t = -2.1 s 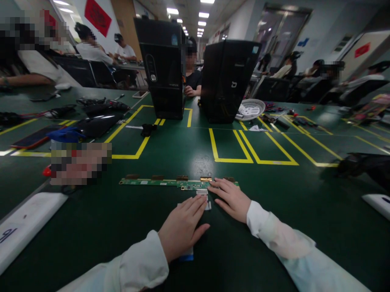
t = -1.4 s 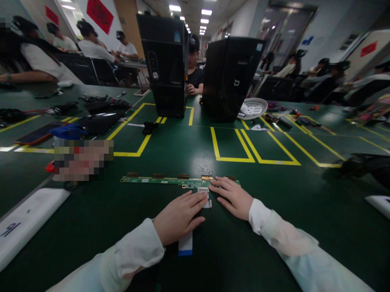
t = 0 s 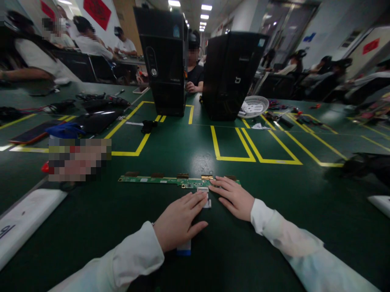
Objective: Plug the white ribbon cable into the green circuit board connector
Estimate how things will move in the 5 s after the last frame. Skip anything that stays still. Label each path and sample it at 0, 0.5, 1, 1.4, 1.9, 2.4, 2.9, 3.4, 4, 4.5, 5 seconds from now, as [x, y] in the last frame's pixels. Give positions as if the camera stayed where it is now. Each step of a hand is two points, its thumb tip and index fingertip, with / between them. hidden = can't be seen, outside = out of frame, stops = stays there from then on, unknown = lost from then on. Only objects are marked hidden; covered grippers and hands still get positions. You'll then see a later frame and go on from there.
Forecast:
long green circuit board: [180, 181] [180, 181] [179, 181] [179, 181] [180, 182] [182, 182] [182, 182] [183, 185] [275, 194] [311, 202] [323, 192]
white ribbon cable with blue tip: [188, 217] [188, 217] [188, 216] [188, 215] [187, 217] [187, 217] [187, 217] [192, 218] [281, 226] [291, 213] [293, 190]
left hand: [208, 226]/[209, 199] [206, 222]/[210, 198] [208, 222]/[211, 198] [205, 222]/[213, 207] [181, 201]/[185, 193] [129, 237]/[129, 211] [135, 222]/[133, 202] stops
right hand: [220, 198]/[209, 188] [220, 198]/[208, 188] [221, 197]/[208, 188] [221, 195]/[209, 187] [220, 195]/[209, 186] [219, 195]/[209, 186] [212, 206]/[201, 195] [210, 214]/[202, 197] [302, 233]/[289, 213] [314, 231]/[310, 214] [311, 202]/[314, 198]

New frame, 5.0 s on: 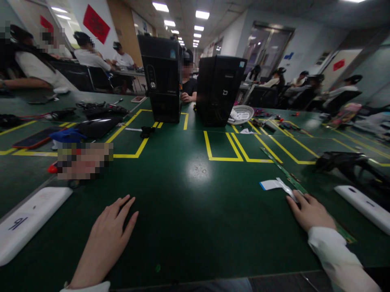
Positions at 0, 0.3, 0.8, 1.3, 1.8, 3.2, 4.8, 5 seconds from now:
long green circuit board: [296, 182] [295, 171] [296, 170] [297, 172] [297, 172] [297, 172] [277, 183] [271, 181]
white ribbon cable with blue tip: [275, 184] [279, 172] [281, 176] [261, 168] [182, 199] [155, 226] stops
right hand: [289, 194]/[293, 191] [289, 180]/[296, 181] [291, 180]/[297, 182] [271, 174]/[271, 171] [201, 195]/[194, 186] [226, 173]/[225, 164] [307, 195]/[313, 189] unknown

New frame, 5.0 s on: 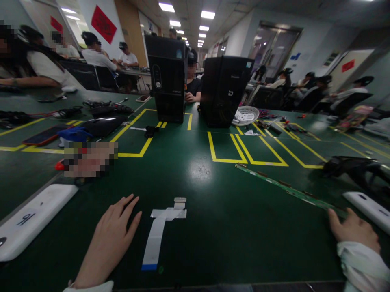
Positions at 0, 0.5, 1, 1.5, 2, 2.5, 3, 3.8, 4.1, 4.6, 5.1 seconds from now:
long green circuit board: [277, 185] [263, 181] [228, 180] [188, 179] [173, 182] [174, 180] stops
white ribbon cable with blue tip: [158, 227] [158, 227] [158, 227] [158, 227] [158, 227] [158, 227] [159, 225] [179, 214] [180, 213] [183, 212] [183, 212]
left hand: [140, 214]/[137, 198] [140, 214]/[137, 198] [140, 213]/[137, 198] [140, 214]/[137, 197] [141, 214]/[137, 197] [140, 214]/[137, 198] [158, 229]/[169, 209] [196, 207]/[201, 200] [199, 214]/[202, 201] [199, 216]/[203, 197] [201, 216]/[202, 195]

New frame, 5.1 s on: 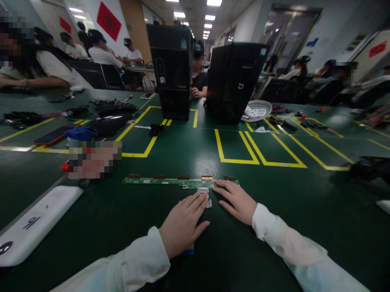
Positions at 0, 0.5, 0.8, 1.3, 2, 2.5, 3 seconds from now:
left hand: [209, 223]/[209, 200] [208, 220]/[210, 199] [211, 225]/[211, 199] [214, 228]/[211, 198] [206, 214]/[208, 194] [118, 232]/[124, 212] [120, 216]/[120, 201]
right hand: [220, 201]/[212, 189] [221, 201]/[212, 189] [221, 202]/[212, 189] [221, 202]/[212, 189] [220, 201]/[212, 189] [220, 201]/[211, 187] [210, 213]/[201, 197]

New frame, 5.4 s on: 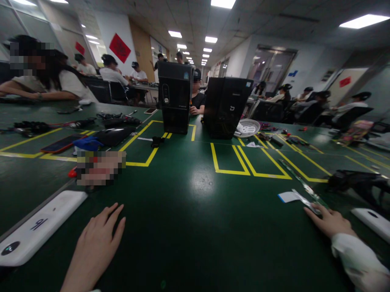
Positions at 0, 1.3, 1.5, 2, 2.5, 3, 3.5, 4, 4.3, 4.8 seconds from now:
long green circuit board: [307, 187] [310, 191] [310, 191] [310, 191] [310, 191] [314, 193] [293, 199] [288, 200] [283, 197] [257, 190]
white ribbon cable with blue tip: [291, 196] [184, 207] [162, 238] stops
right hand: [305, 206]/[311, 205] [202, 207]/[196, 196] [185, 241]/[177, 218] [185, 247]/[176, 221] [274, 179]/[282, 175] [297, 186]/[306, 190] [279, 205]/[282, 194] [340, 226]/[358, 226] [331, 223]/[341, 220] [302, 210]/[299, 201]

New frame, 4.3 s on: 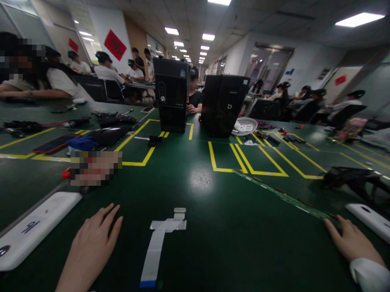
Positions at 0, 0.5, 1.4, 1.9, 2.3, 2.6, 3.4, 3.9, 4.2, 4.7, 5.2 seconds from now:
long green circuit board: [279, 194] [253, 188] [178, 184] [178, 184] [177, 185] [178, 191] stops
white ribbon cable with blue tip: [157, 238] [157, 238] [157, 238] [157, 238] [157, 238] [157, 238] [169, 232] [181, 225] stops
left hand: [121, 220]/[117, 207] [121, 220]/[117, 206] [121, 220]/[117, 206] [121, 221]/[116, 207] [121, 221]/[117, 207] [122, 220]/[119, 205] [186, 240]/[195, 218] [203, 228]/[203, 208] stops
right hand: [325, 219]/[335, 215] [298, 207]/[295, 198] [223, 189]/[219, 183] [207, 196]/[201, 187] [202, 202]/[197, 190] [204, 211]/[198, 196] [212, 206]/[206, 194] stops

